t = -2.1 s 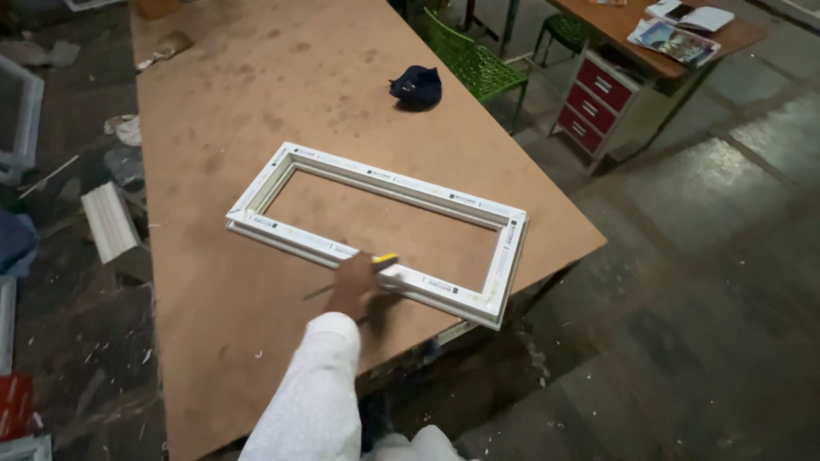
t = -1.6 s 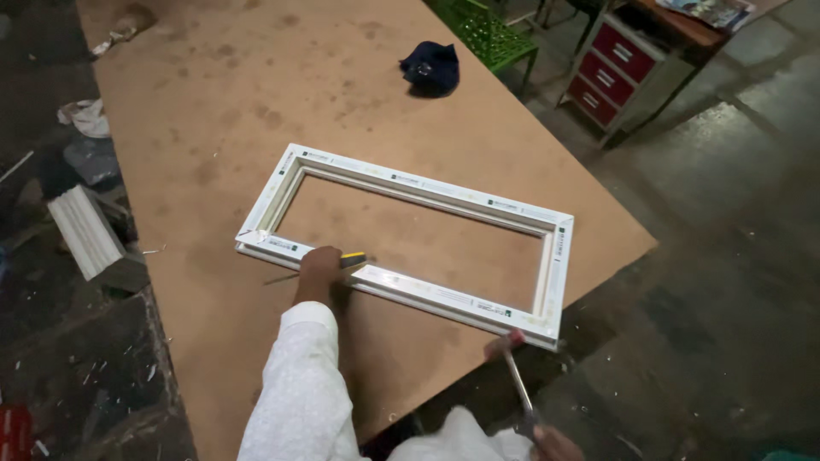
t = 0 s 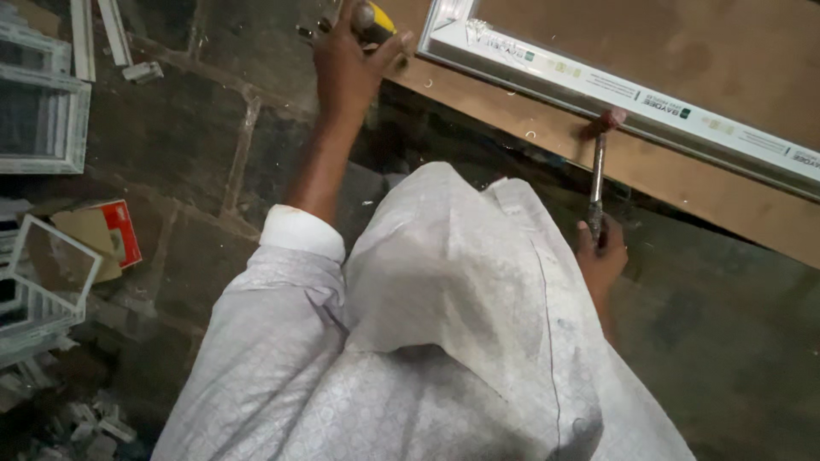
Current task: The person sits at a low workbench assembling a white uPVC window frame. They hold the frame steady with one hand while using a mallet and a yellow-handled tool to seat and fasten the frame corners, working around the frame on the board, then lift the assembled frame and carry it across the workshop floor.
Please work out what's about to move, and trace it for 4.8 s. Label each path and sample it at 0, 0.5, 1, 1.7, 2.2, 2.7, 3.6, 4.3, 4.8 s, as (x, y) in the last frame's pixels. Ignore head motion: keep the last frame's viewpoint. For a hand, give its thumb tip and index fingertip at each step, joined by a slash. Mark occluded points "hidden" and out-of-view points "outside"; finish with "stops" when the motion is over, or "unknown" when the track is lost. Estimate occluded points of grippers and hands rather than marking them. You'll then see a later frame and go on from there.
white uPVC window frame: (647, 97) (647, 97) (647, 97) (647, 97) (647, 97) (647, 97) (647, 97) (728, 29) (753, 30)
red-headed mallet: (598, 173) (597, 176) (596, 173) (479, 79) (464, 69) (500, 52) (466, 57) (602, 206) (654, 180)
yellow-handled chisel: (374, 23) (380, 33) (380, 30) (405, 21) (416, 13) (422, 10) (415, 12) (432, 7) (434, 46)
left hand: (404, 34)/(369, 3) (406, 42)/(368, 7) (408, 42)/(375, 14) (429, 29)/(398, 17) (440, 22)/outside (444, 21)/outside (434, 27)/outside (445, 27)/outside (457, 60)/(456, 47)
right hand: (582, 224)/(599, 215) (581, 225)/(599, 216) (580, 227)/(597, 218) (506, 158)/(520, 116) (506, 149)/(522, 98) (519, 148)/(540, 98) (502, 144)/(517, 89) (587, 230)/(580, 231) (634, 193)/(630, 192)

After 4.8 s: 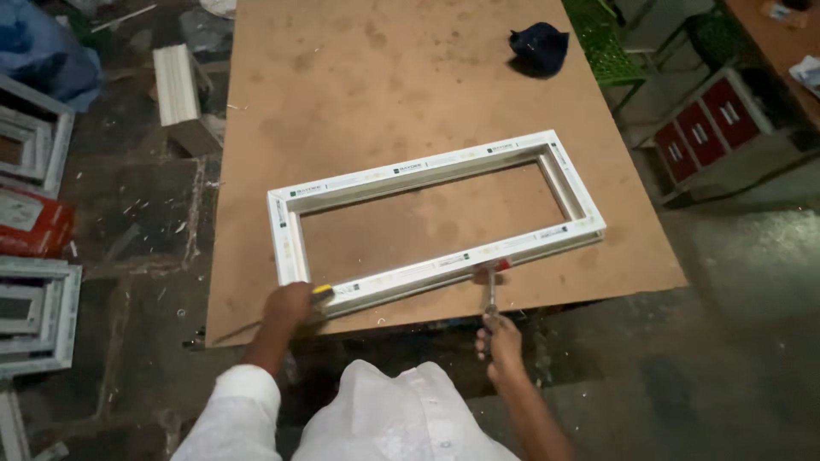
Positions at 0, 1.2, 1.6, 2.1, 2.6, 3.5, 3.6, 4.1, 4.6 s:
white uPVC window frame: (433, 218) (416, 269) stops
red-headed mallet: (491, 301) (436, 356) (433, 354) (428, 357) (430, 356) (327, 276) (329, 270) (356, 275) (336, 274)
yellow-handled chisel: (297, 302) (276, 254) (285, 250) (292, 253) (291, 252) (318, 247) (321, 242) stops
left hand: (317, 302)/(314, 295) (287, 258)/(271, 245) (288, 260)/(273, 242) (297, 262)/(283, 243) (298, 261)/(284, 242) (317, 250)/(309, 235) (317, 251)/(310, 232) (321, 255)/(312, 238) (321, 255)/(314, 238)
right hand: (486, 316)/(485, 317) (429, 397)/(431, 395) (419, 400)/(424, 397) (412, 401)/(418, 396) (416, 402)/(422, 398) (329, 333)/(345, 300) (328, 334)/(347, 301) (335, 331)/(358, 299) (331, 335)/(349, 303)

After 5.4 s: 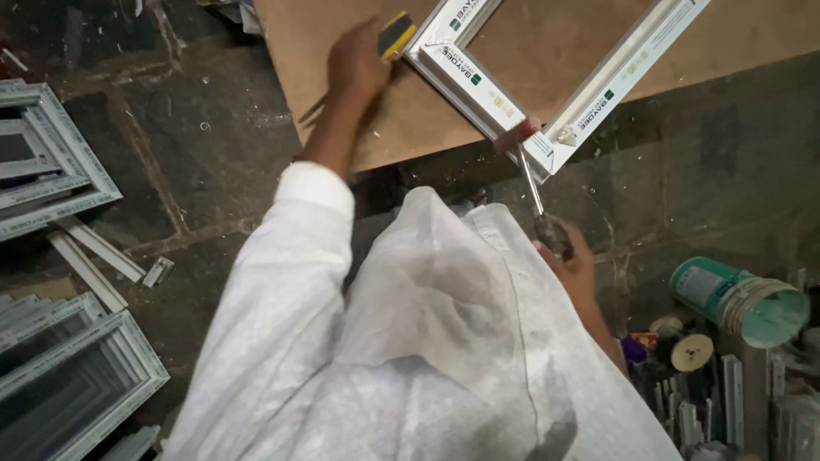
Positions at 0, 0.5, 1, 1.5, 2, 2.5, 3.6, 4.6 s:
white uPVC window frame: (557, 45) (557, 45) (557, 45) (557, 45) (557, 45) outside outside outside
red-headed mallet: (532, 183) (549, 233) (575, 236) (485, 161) (379, 6) stops
yellow-handled chisel: (378, 54) (383, 51) (365, 68) (377, 146) (334, 59) (358, 47) stops
left hand: (387, 57)/(379, 22) (392, 60)/(381, 33) (375, 67)/(352, 60) (385, 128)/(353, 104) (333, 93)/(306, 82) (329, 118)/(313, 106) (587, 184)/(592, 134) outside
right hand: (535, 245)/(550, 218) (558, 294)/(570, 263) (593, 288)/(599, 258) (523, 209)/(517, 178) (448, 110)/(465, 66) (482, 125)/(509, 115) (655, 219)/(634, 181) (359, 349)/(351, 363)

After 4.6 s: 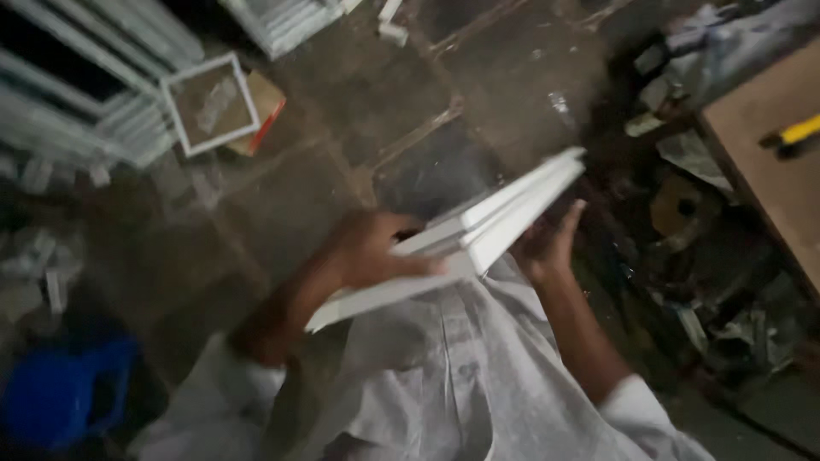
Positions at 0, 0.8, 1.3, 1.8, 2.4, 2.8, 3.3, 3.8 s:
white uPVC window frame: (468, 243) (300, 166) (271, 62) outside outside outside outside hidden
left hand: (436, 271)/(421, 239) (311, 170)/(293, 176) (279, 74)/(280, 93) outside outside outside outside (464, 34)/(483, 44)
right hand: (584, 206)/(533, 210) (574, 46)/(555, 77) (483, 4)/(479, 34) outside outside outside outside (566, 74)/(612, 67)

